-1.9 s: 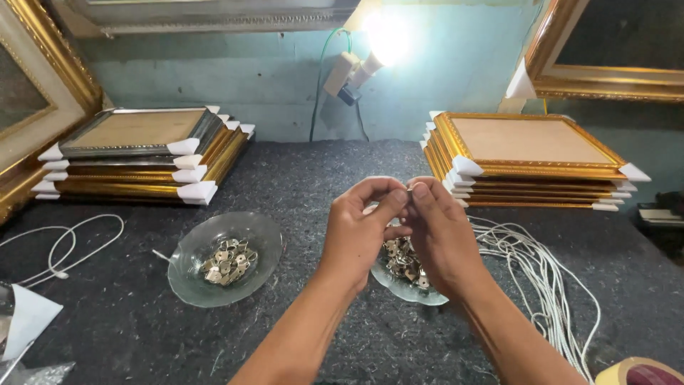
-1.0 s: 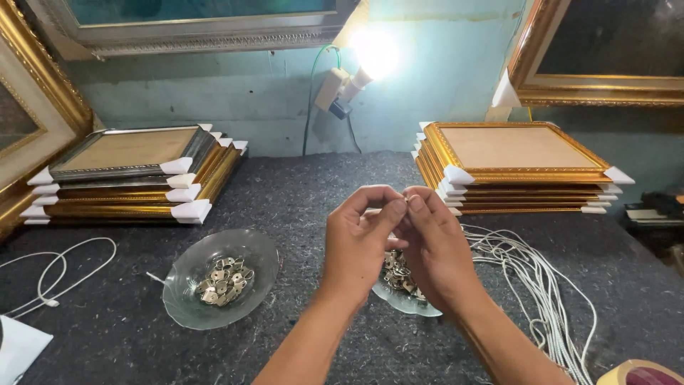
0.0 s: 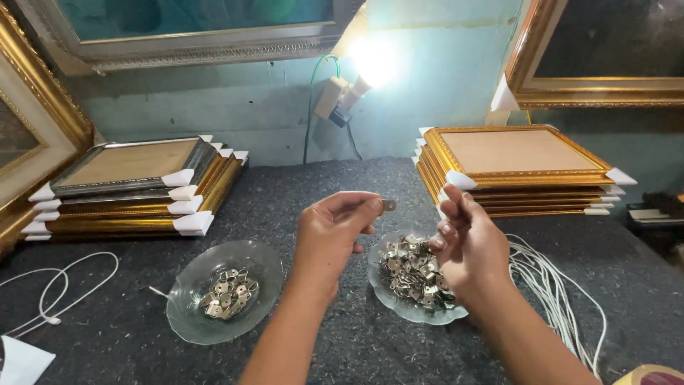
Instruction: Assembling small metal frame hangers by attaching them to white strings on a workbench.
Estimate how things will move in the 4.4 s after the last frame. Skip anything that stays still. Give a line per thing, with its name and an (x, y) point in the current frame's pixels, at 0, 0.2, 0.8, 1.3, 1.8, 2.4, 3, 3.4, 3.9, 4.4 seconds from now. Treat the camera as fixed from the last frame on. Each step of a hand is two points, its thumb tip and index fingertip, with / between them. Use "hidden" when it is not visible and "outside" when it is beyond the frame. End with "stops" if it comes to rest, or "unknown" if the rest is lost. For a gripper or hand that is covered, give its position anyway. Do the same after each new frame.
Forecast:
small metal frame hanger: (388, 205) (373, 201) (215, 222) hidden hidden hidden hidden hidden hidden hidden
left hand: (380, 203)/(376, 201) (369, 203)/(366, 196) (214, 223)/(214, 223) (150, 221)/(163, 224) (244, 192)/(248, 200) (366, 262)/(378, 249) (371, 252)/(372, 253) (379, 260)/(377, 259) (378, 261)/(375, 253) (380, 261)/(379, 262)
right hand: (467, 198)/(446, 190) (481, 198)/(459, 186) (467, 193)/(458, 180) (457, 190)/(461, 184) (482, 170)/(476, 167) (398, 264)/(395, 255) (415, 279)/(408, 276) (416, 281)/(414, 284) (416, 283)/(406, 288) (410, 291)/(407, 282)

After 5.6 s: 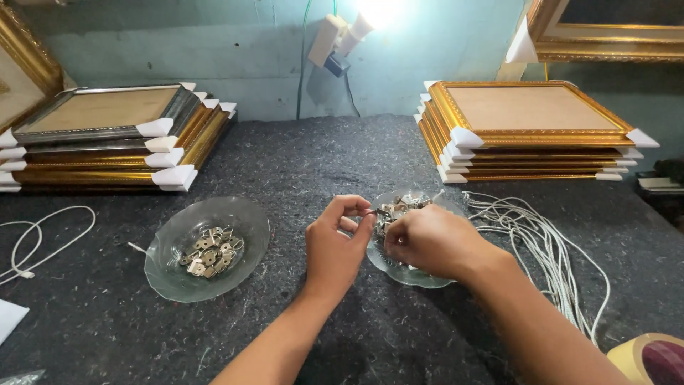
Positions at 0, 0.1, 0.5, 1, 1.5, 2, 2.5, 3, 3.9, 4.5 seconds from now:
small metal frame hanger: (379, 212) (378, 212) (376, 210) (374, 208) (372, 207) (373, 181) (363, 167) (375, 173) stops
left hand: (370, 220)/(367, 210) (369, 219)/(365, 209) (369, 219)/(365, 208) (365, 214)/(366, 207) (362, 215)/(364, 208) (365, 190)/(361, 186) (350, 174)/(348, 168) (361, 177)/(361, 172) (369, 177)/(366, 176) (363, 176)/(362, 178)
right hand: (395, 250)/(392, 255) (387, 255)/(392, 260) (389, 253)/(390, 253) (406, 240)/(395, 244) (388, 247)/(389, 247) (403, 178)/(398, 194) (389, 176)/(392, 164) (385, 174)/(386, 163) (385, 174)/(384, 164) (381, 183)/(378, 170)

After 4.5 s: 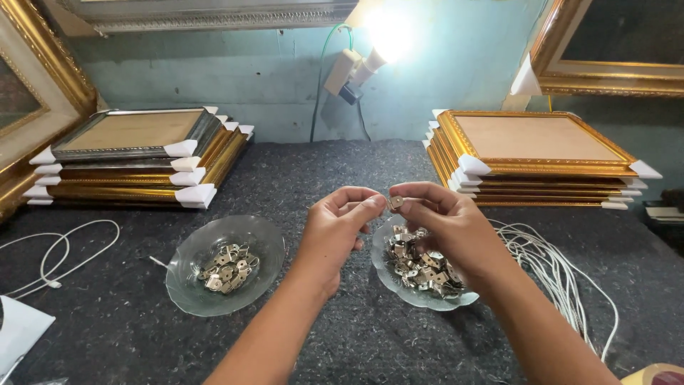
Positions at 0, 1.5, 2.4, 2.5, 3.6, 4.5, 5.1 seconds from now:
small metal frame hanger: (395, 202) (392, 195) (392, 200) (390, 201) (395, 203) (392, 210) (387, 213)
left hand: (380, 201)/(379, 202) (386, 199)/(384, 187) (390, 201)/(390, 190) (387, 202)/(389, 192) (394, 208)/(392, 200) (391, 219)/(387, 238) (387, 224)/(384, 242)
right hand: (398, 208)/(394, 195) (387, 212)/(400, 182) (393, 208)/(401, 200) (388, 212)/(398, 202) (400, 198)/(402, 203) (395, 201)/(400, 209) (392, 205)/(405, 213)

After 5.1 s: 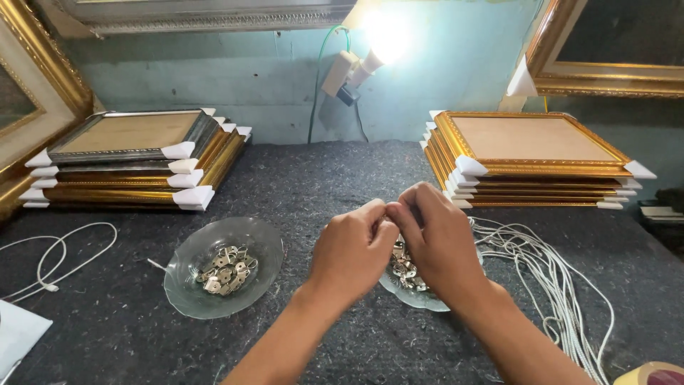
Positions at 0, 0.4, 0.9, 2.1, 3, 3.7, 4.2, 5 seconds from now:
small metal frame hanger: (384, 213) (381, 215) hidden (393, 199) (393, 202) (199, 186) (181, 231) hidden
left hand: (384, 223)/(382, 242) (374, 223)/(367, 242) (379, 224)/(371, 244) (389, 198)/(392, 206) (390, 205)/(387, 210) (193, 188)/(192, 198) (161, 190)/(170, 198) (333, 213)/(294, 178)
right hand: (389, 204)/(402, 212) (386, 216)/(388, 217) (389, 215)/(391, 219) (401, 190)/(385, 205) (397, 202)/(398, 189) (413, 191)/(402, 191) (413, 195)/(404, 191) (439, 218)/(442, 211)

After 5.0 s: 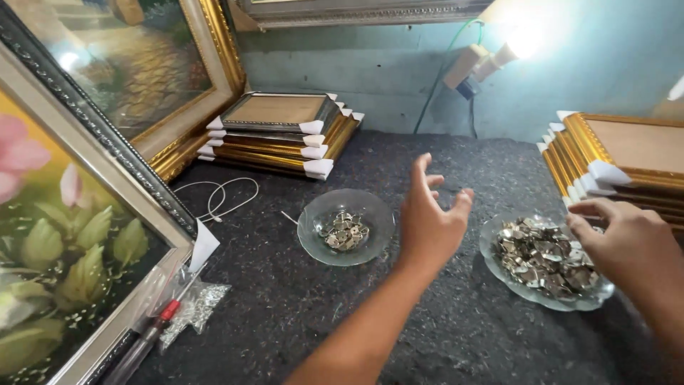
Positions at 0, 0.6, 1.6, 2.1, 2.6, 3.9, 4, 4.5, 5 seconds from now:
small metal frame hanger: hidden hidden hidden (517, 241) (496, 232) (516, 230) (516, 231) (518, 232) (523, 234)
left hand: (467, 192)/(429, 157) (490, 241)/(470, 214) (484, 238)/(469, 211) (514, 251)/(520, 238) (487, 240)/(490, 227) (511, 235)/(506, 224) (513, 236)/(506, 226) (513, 238)/(508, 227) (520, 244)/(514, 230)
right hand: (568, 218)/(571, 213) (661, 236)/(597, 237) (520, 272)/(526, 271) (528, 250)/(534, 253) (514, 270)/(514, 264) (554, 249)/(542, 232) (554, 254)/(543, 235) (550, 252)/(539, 237) (545, 247)/(544, 230)

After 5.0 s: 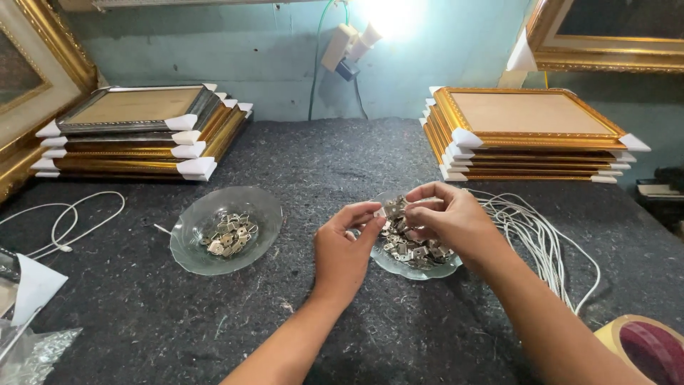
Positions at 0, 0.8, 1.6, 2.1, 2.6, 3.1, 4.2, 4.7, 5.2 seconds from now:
right hand: (406, 218)/(408, 202) (402, 222)/(392, 212) (396, 223)/(392, 223) (419, 211)/(401, 203) (405, 210)/(402, 198) (397, 219)/(395, 206) (384, 238)/(385, 202) (388, 234)/(387, 212) (390, 225)/(391, 220)

